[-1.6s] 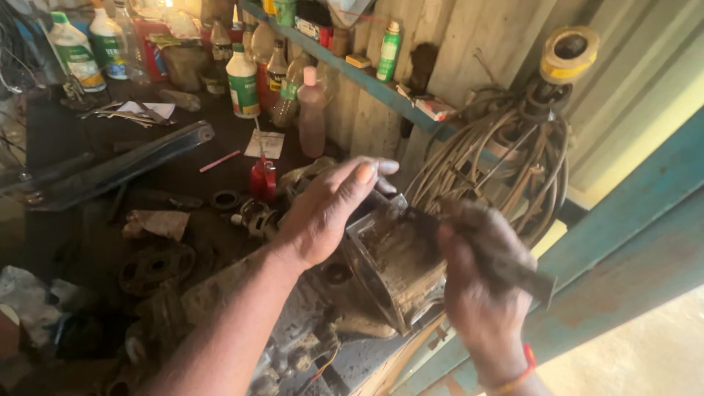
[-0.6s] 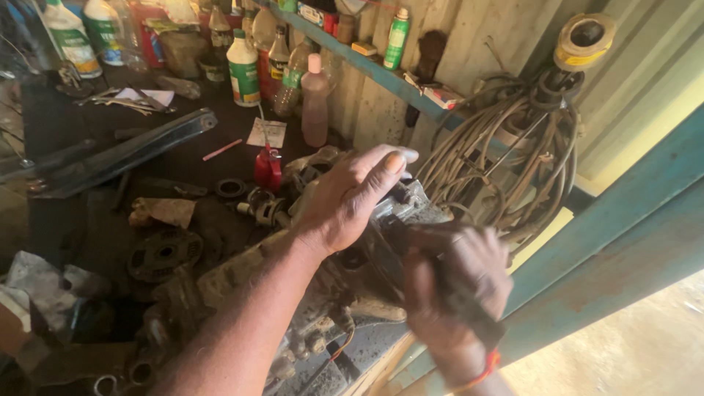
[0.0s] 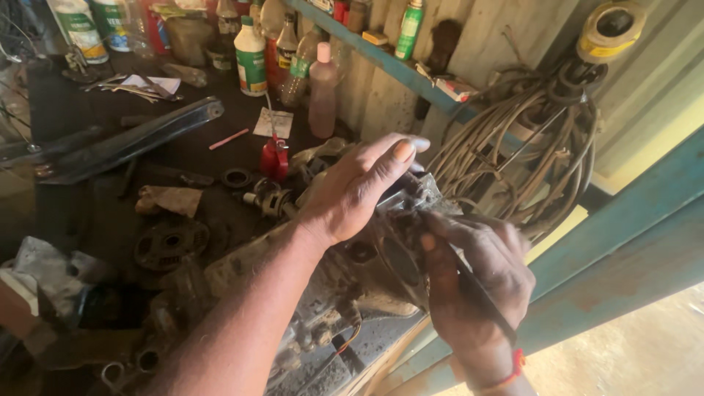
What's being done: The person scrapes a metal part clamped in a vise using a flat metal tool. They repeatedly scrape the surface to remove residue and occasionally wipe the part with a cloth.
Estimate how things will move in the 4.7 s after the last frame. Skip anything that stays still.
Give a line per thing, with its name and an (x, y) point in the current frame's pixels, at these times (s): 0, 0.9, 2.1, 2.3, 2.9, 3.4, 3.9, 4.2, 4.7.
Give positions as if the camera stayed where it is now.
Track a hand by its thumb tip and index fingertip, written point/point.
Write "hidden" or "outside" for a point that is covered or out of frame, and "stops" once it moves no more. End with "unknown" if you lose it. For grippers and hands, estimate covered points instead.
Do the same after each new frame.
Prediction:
flat metal scraper blade: (471, 280) (500, 204) (476, 197) (501, 213) (498, 194) (480, 234) (509, 220) (493, 216) (451, 174)
left hand: (405, 146)/(425, 146) (393, 138)/(421, 139) (387, 132)/(423, 129) (386, 133)/(421, 132) (386, 135)/(421, 132) (385, 136)/(417, 133) (387, 134)/(416, 131) (389, 140)/(418, 132) (382, 137)/(417, 129)
right hand: (428, 234)/(434, 218) (429, 200)/(430, 190) (418, 218)/(410, 207) (429, 246)/(427, 239) (431, 204)/(424, 195) (423, 223)/(422, 211) (443, 231)/(443, 215) (430, 218)/(442, 221) (416, 229)/(425, 227)

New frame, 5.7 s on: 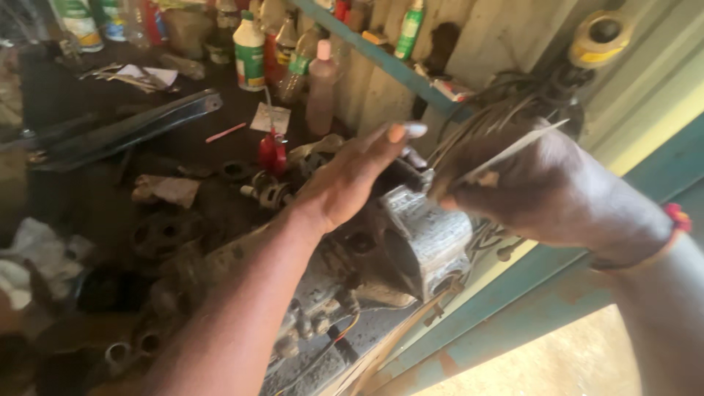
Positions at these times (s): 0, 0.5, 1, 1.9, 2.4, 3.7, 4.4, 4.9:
flat metal scraper blade: (500, 157) (551, 204) (614, 201) (507, 184) (534, 270) (497, 253) (487, 243) (493, 249)
left hand: (393, 135)/(418, 126) (401, 136)/(421, 131) (406, 135)/(424, 134) (411, 136)/(428, 136) (411, 136)/(429, 136) (418, 138)/(428, 128) (421, 141)/(430, 131) (416, 141)/(425, 128)
right hand: (447, 199)/(437, 197) (492, 248)/(501, 233) (529, 195)/(518, 181) (461, 183)/(465, 180) (489, 245)/(499, 229) (466, 238)/(461, 210) (460, 231)/(461, 203) (465, 238)/(469, 218)

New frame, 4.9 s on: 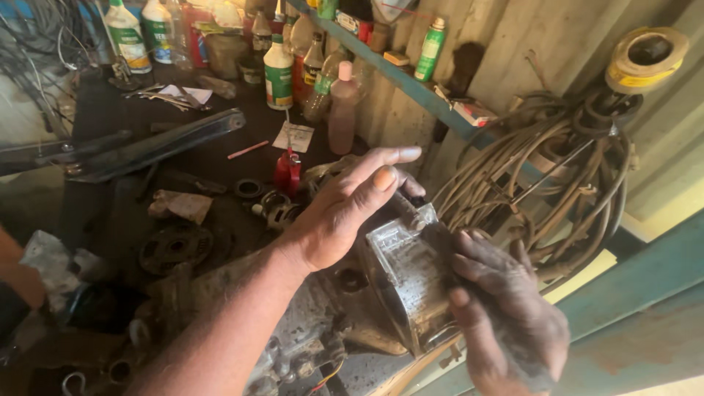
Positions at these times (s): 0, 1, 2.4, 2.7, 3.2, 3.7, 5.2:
flat metal scraper blade: (486, 303) (416, 167) (410, 194) (411, 182) (395, 175) (427, 286) (418, 278)
left hand: (385, 176)/(414, 155) (378, 170)/(369, 171) (376, 211)/(373, 211) (380, 171)/(376, 178) (360, 170)/(352, 172) (414, 292)/(406, 270) (187, 335)/(178, 319)
right hand: (454, 286)/(459, 263) (443, 158)/(449, 148) (438, 188)/(435, 194) (452, 189)/(440, 173) (441, 171)/(416, 159) (457, 310)/(436, 270) (433, 281)/(420, 258)

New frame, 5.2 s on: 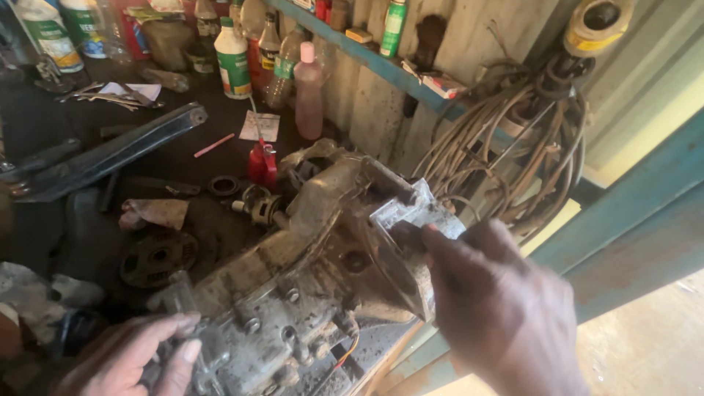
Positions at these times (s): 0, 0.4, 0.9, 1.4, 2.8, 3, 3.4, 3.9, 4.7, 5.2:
flat metal scraper blade: (424, 244) (420, 234) (435, 254) (417, 240) (425, 253) (453, 231) (441, 261) (450, 245) (449, 235) (441, 216)
left hand: (195, 335)/(181, 322) (183, 339)/(180, 313) (175, 339)/(172, 310) (171, 342)/(166, 312) (181, 337)/(171, 312) (182, 341)/(167, 316) (173, 341)/(161, 317) (172, 343)/(167, 319) (406, 154)/(397, 142) (394, 156)/(398, 166)
right hand: (438, 244)/(422, 226) (432, 249)/(416, 225) (439, 255)/(429, 238) (432, 252)/(413, 237) (446, 244)/(427, 244) (476, 237)/(450, 235) (458, 252)/(431, 242) (506, 257)/(441, 240) (474, 257)/(442, 231) (465, 241)/(435, 208)

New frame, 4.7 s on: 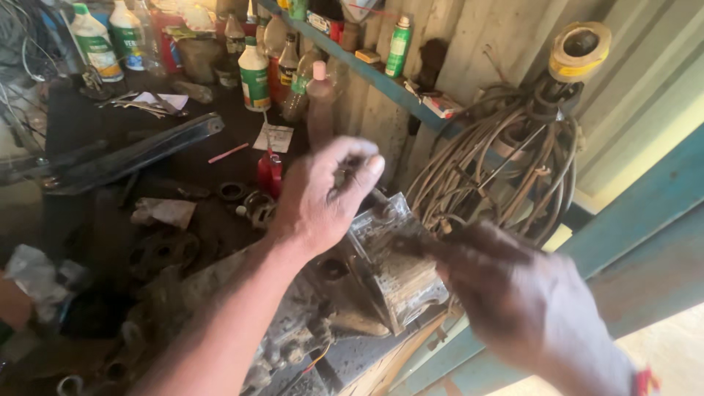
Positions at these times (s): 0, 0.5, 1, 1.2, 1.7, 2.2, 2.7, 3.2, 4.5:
flat metal scraper blade: (424, 247) (417, 228) (429, 245) (431, 262) (395, 244) (397, 256) (392, 249) (384, 238) (389, 262)
left hand: (381, 162)/(377, 151) (371, 165)/(379, 175) (366, 166)/(378, 178) (368, 165)/(379, 181) (367, 161)/(383, 179) (361, 156)/(375, 182) (363, 154)/(377, 181) (360, 160)/(376, 183) (352, 155)/(375, 176)
right hand: (448, 272)/(415, 243) (440, 255)/(412, 219) (461, 292)/(428, 247) (463, 315)/(435, 265) (422, 267)/(385, 236) (418, 286)/(391, 249) (419, 291)/(396, 247) (413, 276)/(395, 242) (420, 297)/(382, 253)

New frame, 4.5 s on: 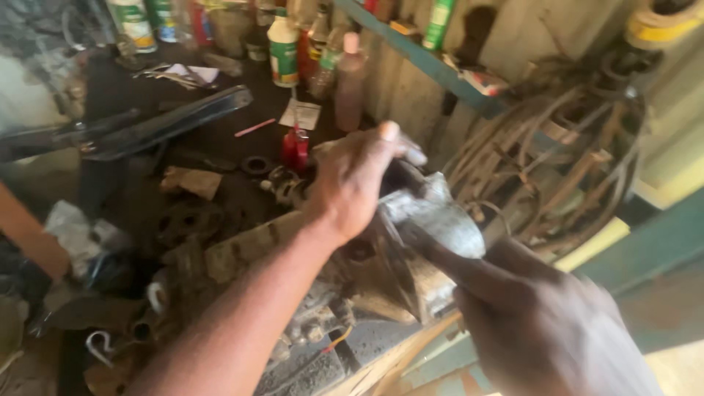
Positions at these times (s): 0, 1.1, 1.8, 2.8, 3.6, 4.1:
flat metal scraper blade: (427, 244) (403, 238) (406, 230) (420, 222) (409, 243) (459, 243)
left hand: (393, 129)/(415, 154) (378, 117)/(409, 148) (378, 119)/(412, 145) (379, 121)/(406, 144) stops
right hand: (458, 283)/(419, 235) (426, 278)/(401, 242) (427, 278)/(410, 232) (433, 266)/(404, 224) (419, 274)/(407, 233) (467, 274)/(451, 267)

